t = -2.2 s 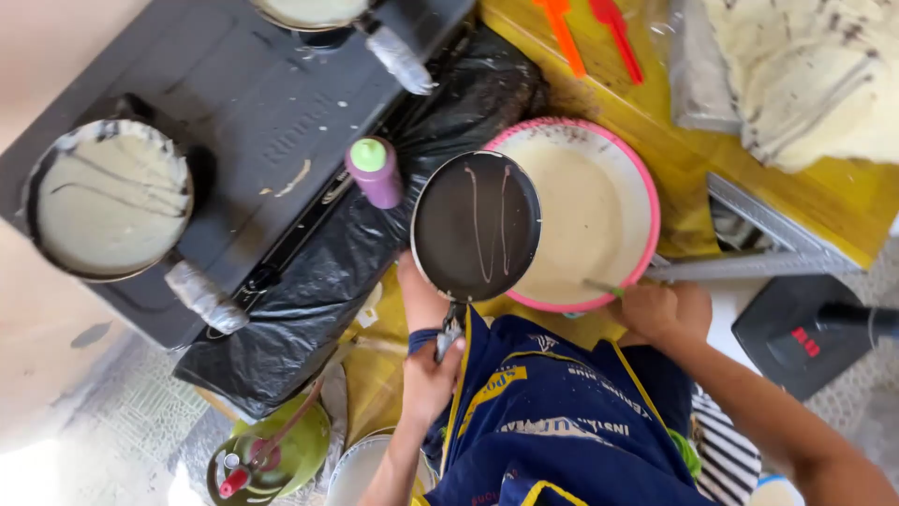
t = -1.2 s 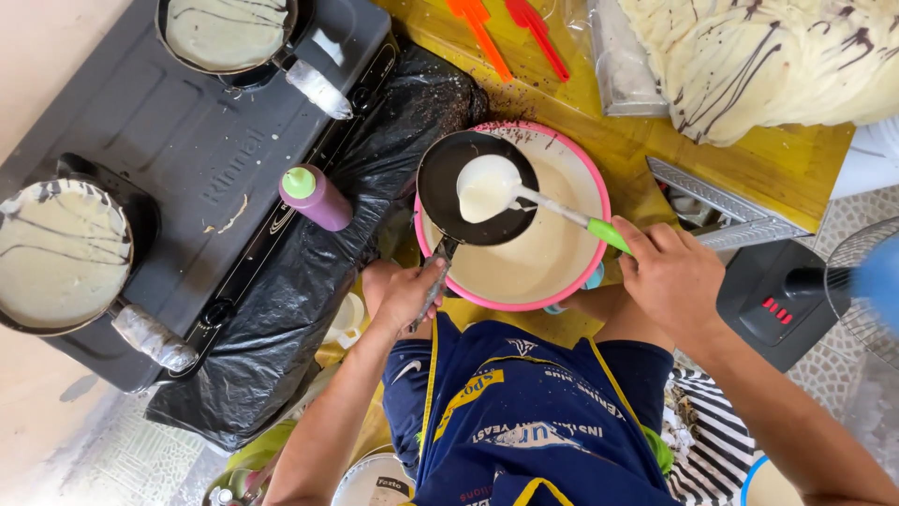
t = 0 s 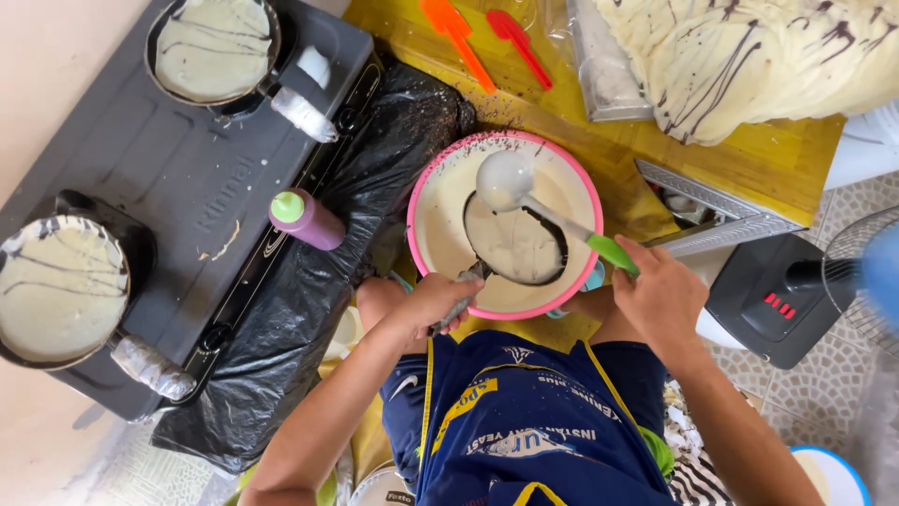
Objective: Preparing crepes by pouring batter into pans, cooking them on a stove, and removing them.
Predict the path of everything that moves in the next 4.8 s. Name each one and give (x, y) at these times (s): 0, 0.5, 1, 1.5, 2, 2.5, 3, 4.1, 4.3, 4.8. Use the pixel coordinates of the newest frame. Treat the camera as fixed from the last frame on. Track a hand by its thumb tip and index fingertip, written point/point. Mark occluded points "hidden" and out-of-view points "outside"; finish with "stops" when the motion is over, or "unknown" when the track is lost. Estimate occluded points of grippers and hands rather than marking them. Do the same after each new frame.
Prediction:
small black frying pan with wrapped handle: (515, 239) (529, 209) (529, 209) (524, 202) (507, 202) (510, 232) (465, 207) (223, 72) (220, 69) (219, 64)
small black frying pan with wrapped handle: (214, 48) (214, 48) (214, 48) (214, 48) (214, 48) (214, 48) (214, 48) (577, 20) outside outside
ladle with green handle: (562, 222) (613, 210) (617, 194) (622, 200) (624, 203) (561, 289) (549, 293) (579, 303) stops
left hand: (480, 282)/(472, 306) (480, 305)/(477, 322) (487, 308)/(487, 327) (470, 306)/(469, 327) (462, 298)/(457, 321) (442, 298)/(423, 307) (448, 304)/(437, 324) (285, 133)/(305, 142) (250, 133)/(295, 128) (246, 138)/(299, 127)
right hand: (621, 269)/(620, 240) (679, 273)/(682, 250) (685, 269)/(687, 245) (701, 277)/(694, 251) (673, 272)/(686, 244) (597, 314)/(587, 295) (529, 264)/(535, 239) (650, 128)/(611, 119) (688, 77)/(689, 64) (706, 34)/outside

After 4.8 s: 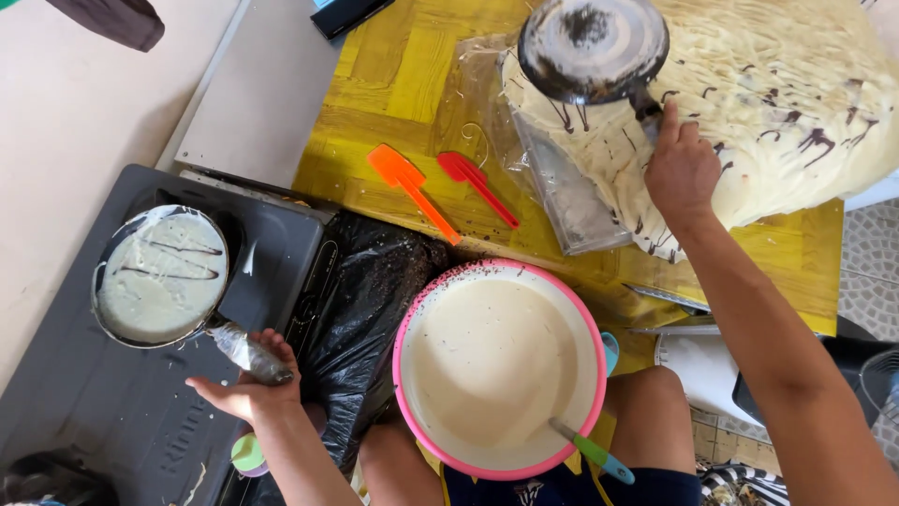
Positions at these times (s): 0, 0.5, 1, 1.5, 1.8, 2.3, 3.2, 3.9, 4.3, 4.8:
small black frying pan with wrapped handle: (593, 46) (298, 264) outside (474, 431) (526, 438) (288, 432) (424, 336) outside (766, 478) (417, 425)
purple squeeze bottle with green cap: (258, 450) (258, 450) (262, 436) (517, 449) (585, 451) (425, 391) (279, 446) stops
red spatula: (476, 186) (476, 186) (476, 186) (476, 186) (476, 186) (476, 186) (500, 183) outside outside (499, 217)
left hand: (189, 379)/(250, 336) (439, 478)/(403, 395) outside outside outside outside (428, 472)/(424, 505) outside outside outside
right hand: (666, 149)/(674, 100) (457, 378)/(422, 420) (257, 466)/(268, 402) (532, 487)/(529, 421) (594, 493)/(603, 440) (406, 414)/(432, 349) (532, 224)/(520, 191) outside outside (524, 249)/(530, 220)

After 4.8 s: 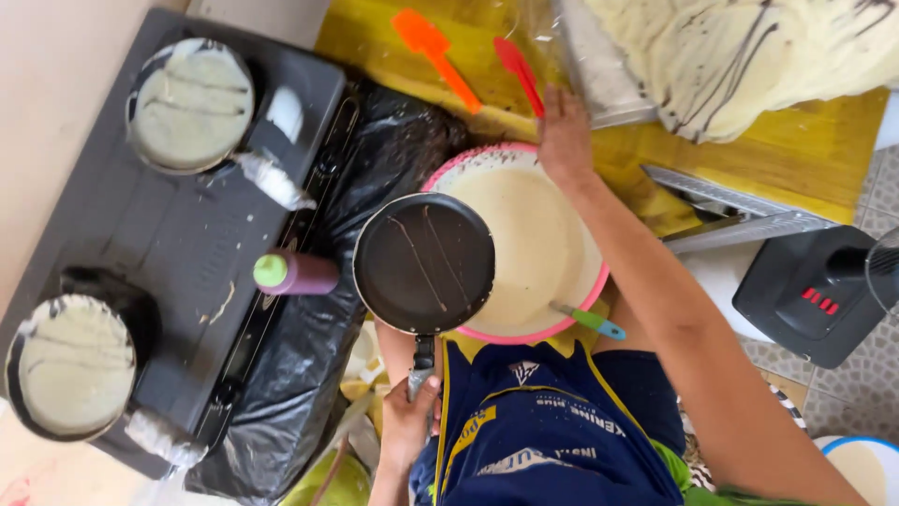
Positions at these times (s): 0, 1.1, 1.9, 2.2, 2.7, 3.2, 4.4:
small black frying pan with wrapped handle: (424, 263) (464, 247) (445, 216) (496, 208) (537, 249) (542, 241) (464, 250)
ladle with green handle: (584, 319) (580, 263) (528, 236) (539, 255) (585, 234) (612, 213) (591, 326)
red spatula: (521, 74) (509, 58) stops
left hand: (437, 375)/(434, 405) (436, 317)/(428, 356) (469, 322)/(481, 334) (483, 295)/(496, 317) (501, 331)/(489, 349) (499, 335)/(499, 351) (454, 351)/(453, 354)
right hand: (543, 116)/(552, 84) (680, 294)/(652, 260) (628, 281)/(603, 255) (628, 301)/(611, 276) (644, 292)/(644, 261) (671, 279)/(672, 244) (404, 378)/(395, 358)

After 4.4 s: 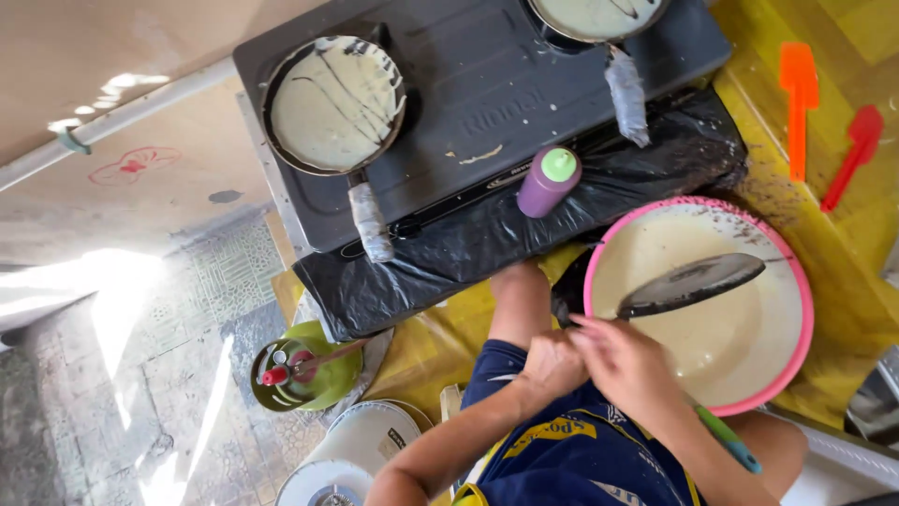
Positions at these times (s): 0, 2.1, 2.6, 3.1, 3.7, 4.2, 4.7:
small black frying pan with wrapped handle: (691, 285) (336, 117) stops
small black frying pan with wrapped handle: (334, 105) outside (439, 190) (540, 258) (726, 360) (512, 196) (531, 231)
ladle with green handle: (719, 430) (719, 430) (719, 430) (719, 430) (719, 430) (719, 430) (750, 425)
purple squeeze bottle with green cap: (549, 181) (549, 181) (549, 181) (679, 281) (800, 405) (704, 256) (632, 227)
right hand: (578, 345)/(574, 321) outside (556, 254)/(575, 241) (647, 292)/(695, 233) (787, 450)/(814, 407) (666, 272)/(710, 232) (616, 337)/(633, 312)

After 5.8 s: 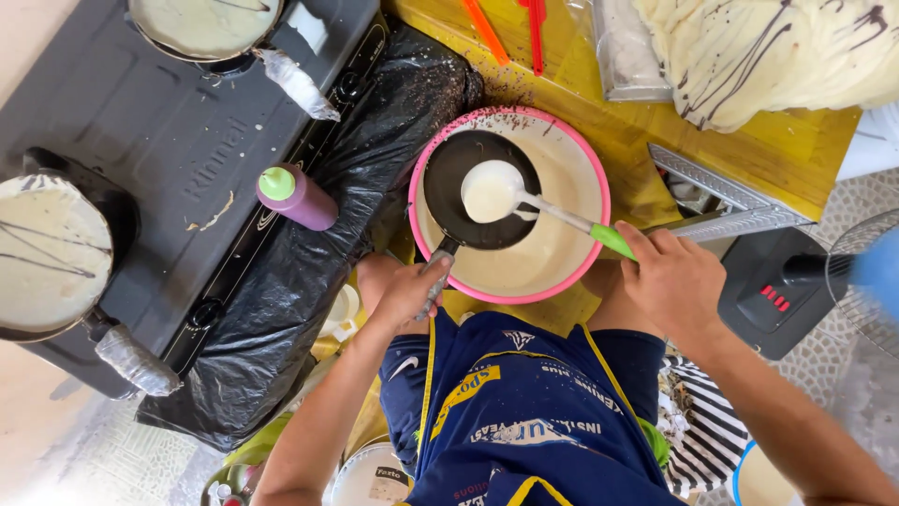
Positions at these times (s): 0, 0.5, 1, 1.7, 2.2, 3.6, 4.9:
small black frying pan with wrapped handle: (204, 22) (204, 22) (204, 22) (204, 22) (204, 22) (204, 22) outside
small black frying pan with wrapped handle: (482, 190) (460, 184) (521, 170) (556, 201) (573, 205) (478, 188) (206, 15)
ladle with green handle: (559, 214) (545, 160) (561, 196) (637, 202) (621, 184) (580, 294) (580, 294)
left hand: (447, 259)/(443, 285) (438, 272)/(459, 296) (486, 243)/(494, 272) (516, 299)/(510, 309) (518, 303)/(517, 316) (463, 285)/(448, 295) (319, 162)/(395, 156)
right hand: (633, 253)/(624, 227) (629, 213)/(610, 188) (642, 249)/(631, 223) (701, 266)/(700, 238) (679, 251)/(681, 217) (367, 113)/(368, 87) (726, 54)/outside

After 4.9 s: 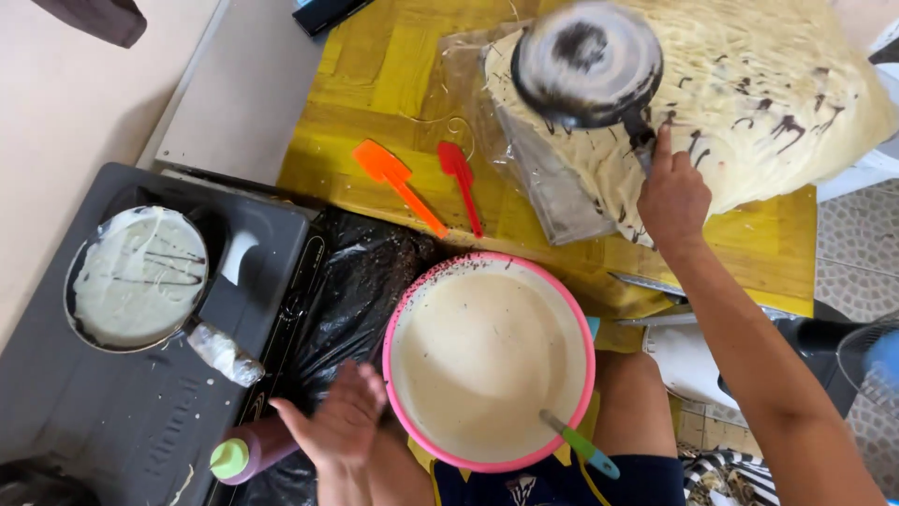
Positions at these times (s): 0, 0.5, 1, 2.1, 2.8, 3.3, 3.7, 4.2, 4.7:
small black frying pan with wrapped handle: (587, 65) (533, 53) (169, 474) (494, 419) (415, 393) (363, 376) (600, 381) outside (474, 378)
purple squeeze bottle with green cap: (256, 448) (256, 448) hidden (557, 423) (277, 411) (272, 417) stops
red spatula: (459, 184) (459, 184) (459, 184) (459, 184) (459, 184) (457, 181) (729, 412) outside (567, 313)
left hand: (270, 407)/(350, 364) (426, 420)/(432, 392) outside outside unknown
right hand: (654, 183)/(664, 130) (600, 173)/(621, 128) (329, 492)/outside (576, 452)/(570, 386) (282, 440)/(281, 378) (476, 215)/(482, 182) (721, 438)/(726, 420) outside (588, 333)/(580, 304)

